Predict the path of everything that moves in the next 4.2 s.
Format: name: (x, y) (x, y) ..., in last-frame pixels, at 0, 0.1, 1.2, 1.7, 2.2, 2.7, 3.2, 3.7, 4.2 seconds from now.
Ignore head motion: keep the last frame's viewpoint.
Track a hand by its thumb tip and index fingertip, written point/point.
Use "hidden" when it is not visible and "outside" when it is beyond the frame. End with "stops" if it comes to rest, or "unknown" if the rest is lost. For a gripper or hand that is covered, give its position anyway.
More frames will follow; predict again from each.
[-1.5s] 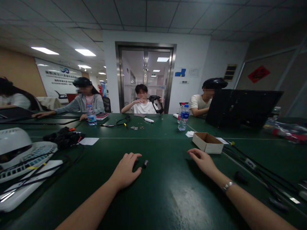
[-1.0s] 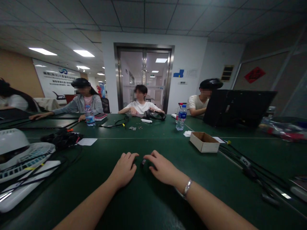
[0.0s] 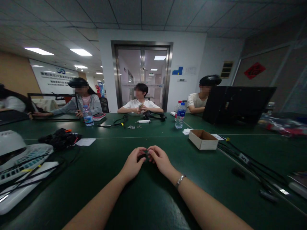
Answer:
small silver metal connector: (147, 152) (150, 151) (151, 151) (138, 148) (143, 155) stops
left hand: (145, 158)/(147, 151) (144, 158)/(146, 150) (149, 161)/(150, 148) (141, 151)/(140, 145) (146, 157)/(146, 153) (147, 158)/(146, 153) (148, 159)/(148, 155) (147, 157)/(146, 154) (146, 158)/(146, 154)
right hand: (149, 150)/(148, 151) (149, 150)/(150, 152) (150, 153)/(150, 145) (148, 161)/(147, 154) (146, 162)/(148, 159) (146, 161)/(147, 157) (146, 161)/(148, 158) (148, 161)/(147, 156) (146, 160)/(146, 155)

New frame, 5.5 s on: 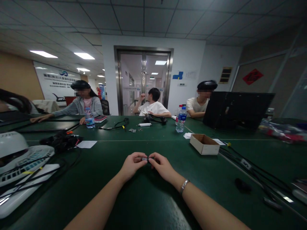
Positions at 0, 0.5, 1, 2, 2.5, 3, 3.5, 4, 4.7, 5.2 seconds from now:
left hand: (149, 162)/(147, 157) (149, 161)/(148, 158) (148, 163)/(147, 156) (148, 160)/(147, 156) (148, 162)/(147, 156) (146, 157)/(146, 156) (146, 158)/(145, 154) (145, 155)/(145, 160) (146, 159)/(146, 156) (148, 161)/(147, 157)

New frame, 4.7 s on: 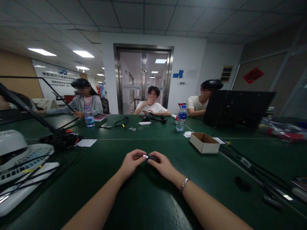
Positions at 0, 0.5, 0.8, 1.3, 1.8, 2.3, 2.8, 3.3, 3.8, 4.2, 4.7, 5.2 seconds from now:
left hand: (147, 158)/(146, 154) (148, 160)/(147, 156) (149, 160)/(148, 156) (149, 159)/(148, 154) (147, 157)/(147, 155) (148, 159)/(149, 155) (146, 156)/(144, 161) (146, 155)/(141, 167) (145, 154)/(142, 167) (147, 158)/(148, 158) (146, 156)/(144, 165) (146, 155)/(144, 166)
right hand: (149, 161)/(147, 158) (148, 160)/(147, 159) (149, 159)/(148, 161) (150, 155)/(151, 162) (150, 156)/(149, 160) (151, 153)/(152, 161) (149, 159)/(148, 157) (149, 165)/(149, 158) (149, 165)/(150, 158) (151, 163)/(151, 157) stops

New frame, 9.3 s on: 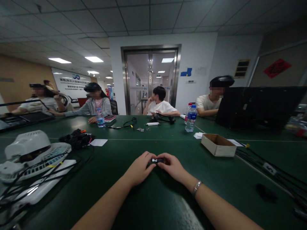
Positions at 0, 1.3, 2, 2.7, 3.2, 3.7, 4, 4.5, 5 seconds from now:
left hand: (155, 165)/(158, 160) (156, 165)/(157, 160) (155, 163)/(156, 162) (155, 162)/(156, 161) (155, 162)/(156, 162) (155, 162)/(155, 162) (156, 162)/(155, 164) (156, 160)/(154, 167) (156, 159)/(155, 162)

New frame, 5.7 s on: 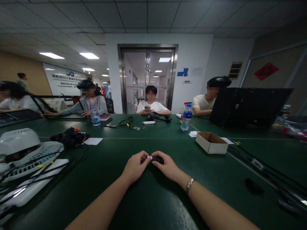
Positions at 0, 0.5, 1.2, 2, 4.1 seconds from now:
left hand: (151, 158)/(150, 159) (151, 158)/(151, 160) (152, 160)/(152, 158) (154, 153)/(153, 150) unknown
right hand: (153, 163)/(151, 158) (153, 163)/(151, 157) (153, 164)/(152, 158) (150, 159)/(151, 147) (245, 180)/(240, 174)

